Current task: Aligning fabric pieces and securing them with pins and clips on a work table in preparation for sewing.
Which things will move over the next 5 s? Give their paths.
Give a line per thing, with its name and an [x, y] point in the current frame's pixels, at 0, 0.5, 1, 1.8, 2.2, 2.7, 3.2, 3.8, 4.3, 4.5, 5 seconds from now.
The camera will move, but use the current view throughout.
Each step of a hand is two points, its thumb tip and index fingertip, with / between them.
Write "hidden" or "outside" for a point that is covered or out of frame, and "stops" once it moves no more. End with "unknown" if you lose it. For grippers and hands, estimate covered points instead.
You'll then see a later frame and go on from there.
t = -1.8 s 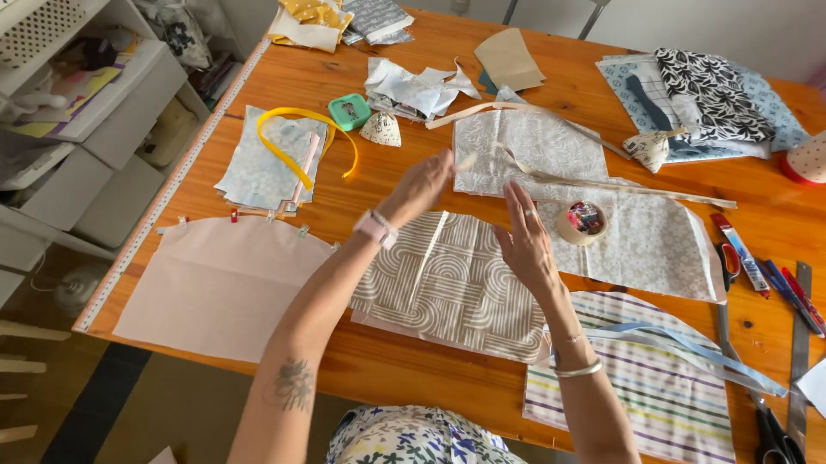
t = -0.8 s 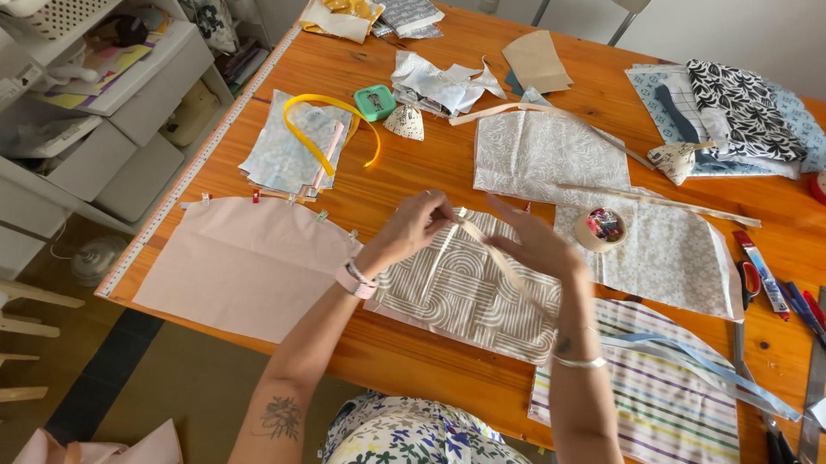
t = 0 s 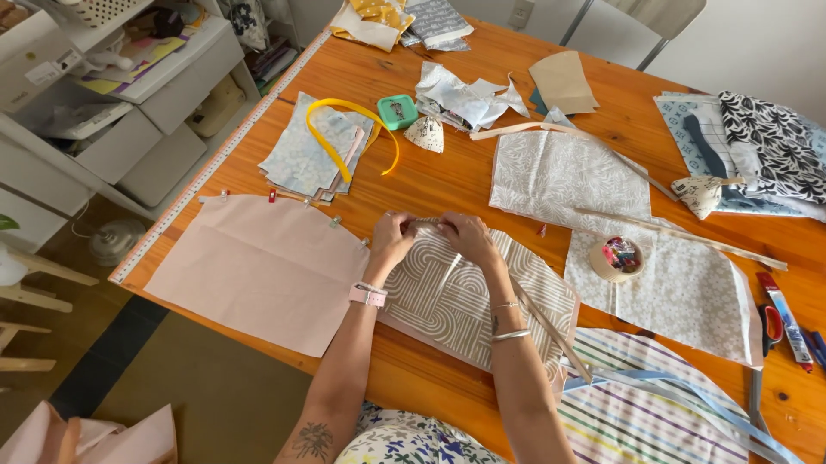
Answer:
beige zipper: [519, 290] [521, 292] [523, 298] [539, 275] [527, 261] [523, 259] [515, 254] [517, 255] [525, 258] [527, 259] [536, 258]
small pink sewing clip: [543, 231] [543, 231] [543, 231] [543, 231] [543, 231] [543, 231] [536, 220] [429, 208] [423, 210] [424, 209] hidden
left hand: [416, 227]/[417, 221] [424, 224]/[421, 220] [456, 220]/[441, 190] [452, 223]/[446, 219] [422, 224]/[418, 215] [426, 218]/[423, 216] [430, 218]/[427, 215] [427, 221]/[427, 214] [428, 220]/[424, 214] [427, 220]/[423, 216] [445, 228]/[434, 202]
right hand: [438, 228]/[438, 226] [438, 219]/[440, 222] [447, 204]/[449, 187] [458, 231]/[455, 226] [442, 224]/[440, 222] [443, 220]/[443, 222] [538, 226]/[541, 225] [432, 201]/[429, 199] [426, 207]/[424, 207] [427, 211]/[421, 200] [459, 225]/[459, 206]

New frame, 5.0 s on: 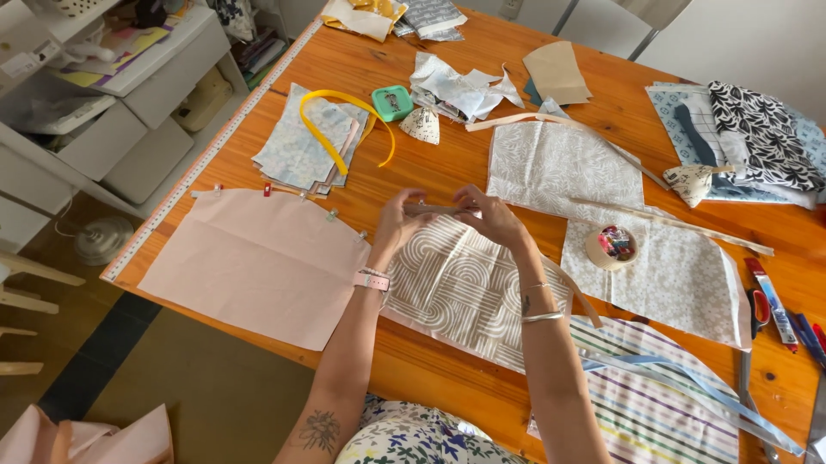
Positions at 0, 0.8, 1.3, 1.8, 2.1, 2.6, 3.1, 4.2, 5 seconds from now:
beige zipper: [532, 250] [467, 217] [469, 216] [500, 227] [506, 227] [505, 227] [478, 219] [481, 216] [489, 217]
beige fabric with white arch pattern: [465, 284] [465, 287] [466, 286] [480, 288] [482, 288] [483, 289] [480, 287] [474, 284] [466, 284]
left hand: [441, 221]/[429, 195] [444, 224]/[444, 219] [462, 218]/[458, 217] [454, 216]/[453, 218] [456, 217]/[454, 219] [460, 219]/[458, 217] [456, 216]/[455, 216] [462, 218]/[443, 192] [481, 218]/[478, 220]
right hand: [454, 218]/[454, 199] [462, 218]/[467, 215] [471, 216]/[476, 209] [571, 217]/[575, 213] [631, 236]/[631, 230] [619, 221]/[627, 213] [462, 205]/[467, 196] [488, 224]/[490, 211] [490, 219]/[497, 218]

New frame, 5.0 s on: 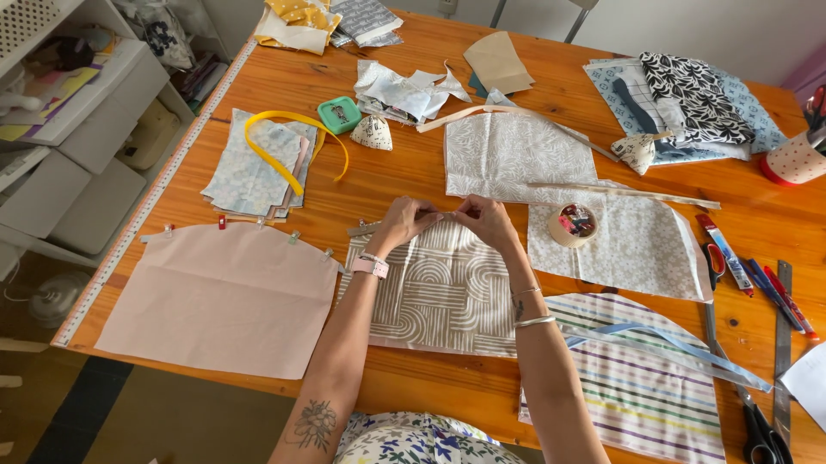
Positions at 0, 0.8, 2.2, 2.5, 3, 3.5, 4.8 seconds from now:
beige zipper: [449, 215] [464, 221] [458, 220] [460, 222] [453, 220] [460, 220] [463, 225]
left hand: [441, 218]/[439, 220] [443, 217]/[443, 215] [446, 220]/[444, 220] [444, 221]/[443, 219] [446, 219]/[441, 215] [453, 226]/[444, 213] [460, 224]/[460, 222]
right hand: [451, 217]/[457, 214] [574, 208]/[578, 203] [451, 208]/[454, 202] [459, 199]/[458, 194] [448, 222]/[451, 206] [471, 223]/[475, 219] [568, 219]/[572, 211]

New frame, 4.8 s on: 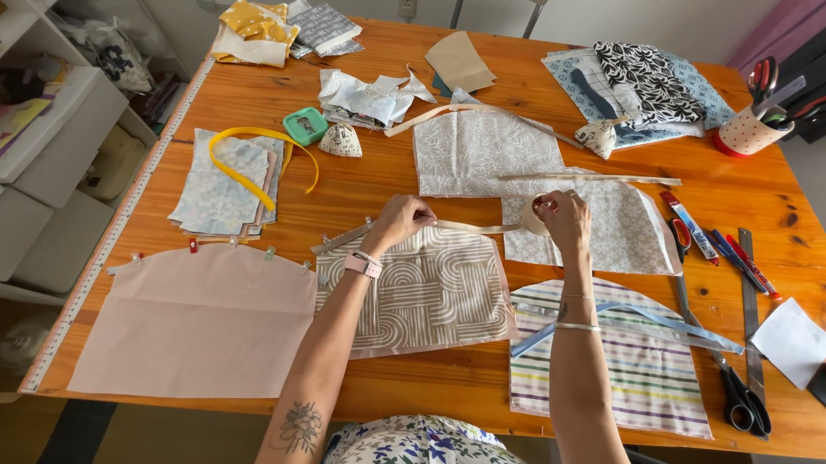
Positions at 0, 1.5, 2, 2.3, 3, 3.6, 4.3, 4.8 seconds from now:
beige zipper: [439, 224] [438, 225] [440, 224] [438, 223] [444, 223] [443, 224] [456, 225] [415, 220]
left hand: [435, 223]/[435, 222] [438, 224]/[437, 225] [439, 225]/[438, 224] [436, 223]/[434, 222] [449, 239]/[446, 225] [460, 230]/[455, 225] [470, 234]/[470, 233] [475, 233]/[475, 234]
right hand: [540, 208]/[543, 200] [447, 218]/[449, 207] [446, 222]/[456, 209] [461, 233]/[462, 215] [485, 234]/[486, 225] [483, 234]/[486, 229] [483, 239]/[485, 230] [557, 201]/[560, 193]

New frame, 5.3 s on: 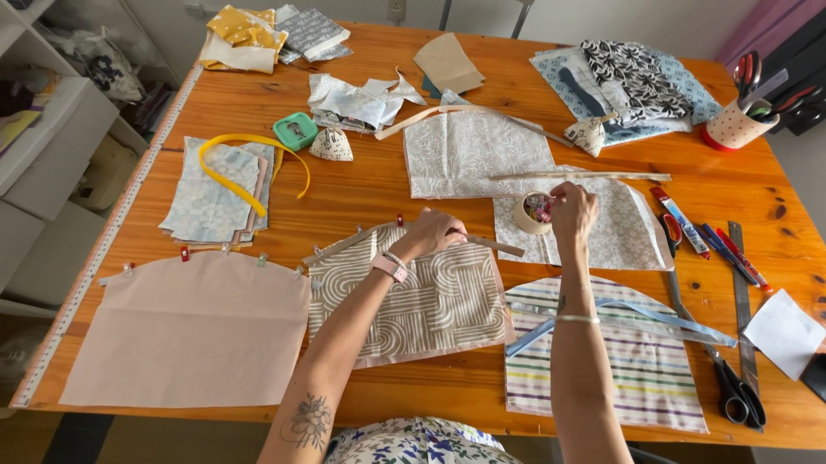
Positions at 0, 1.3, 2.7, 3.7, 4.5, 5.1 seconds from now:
beige fabric with white arch pattern: [413, 296] [408, 297] [393, 319] [393, 319] [393, 319] hidden
pink lining fabric: [426, 356] [426, 356] [539, 275] [493, 305] [432, 287] [411, 287]
red sewing clip: [551, 201] [475, 238] stops
left hand: [466, 238]/[465, 240] [464, 243]/[464, 244] [432, 332]/[443, 271] [418, 263]/[410, 228] [370, 243]/[350, 235] [353, 257]/[335, 239]
right hand: [555, 201]/[554, 194] [487, 224]/[487, 218] [620, 211]/[627, 204] [451, 273]/[453, 239] [430, 225]/[428, 216] [414, 224]/[417, 212]

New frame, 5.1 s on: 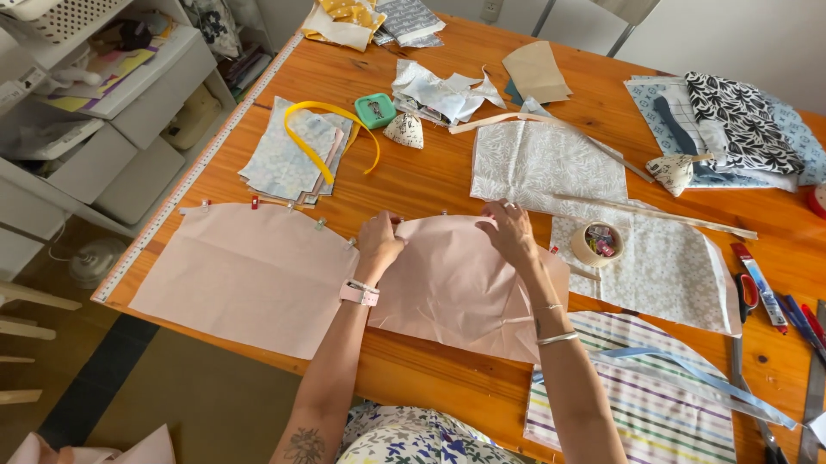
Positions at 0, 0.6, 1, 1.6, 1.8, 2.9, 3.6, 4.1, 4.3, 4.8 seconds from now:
left hand: [407, 242]/[394, 221] [407, 232]/[400, 217] [406, 230]/[399, 216] [405, 229]/[398, 216] [404, 229]/[398, 219] [403, 230]/[392, 220] [405, 229]/[395, 218] [443, 224]/[435, 221] stops
right hand: [475, 223]/[480, 212] [411, 226]/[406, 206] [407, 226]/[403, 211] [404, 214]/[405, 212] [402, 215]/[404, 214] [401, 214]/[401, 214] [408, 221]/[404, 211] [439, 228]/[435, 213] [448, 217]/[444, 208] [446, 203]/[444, 196]

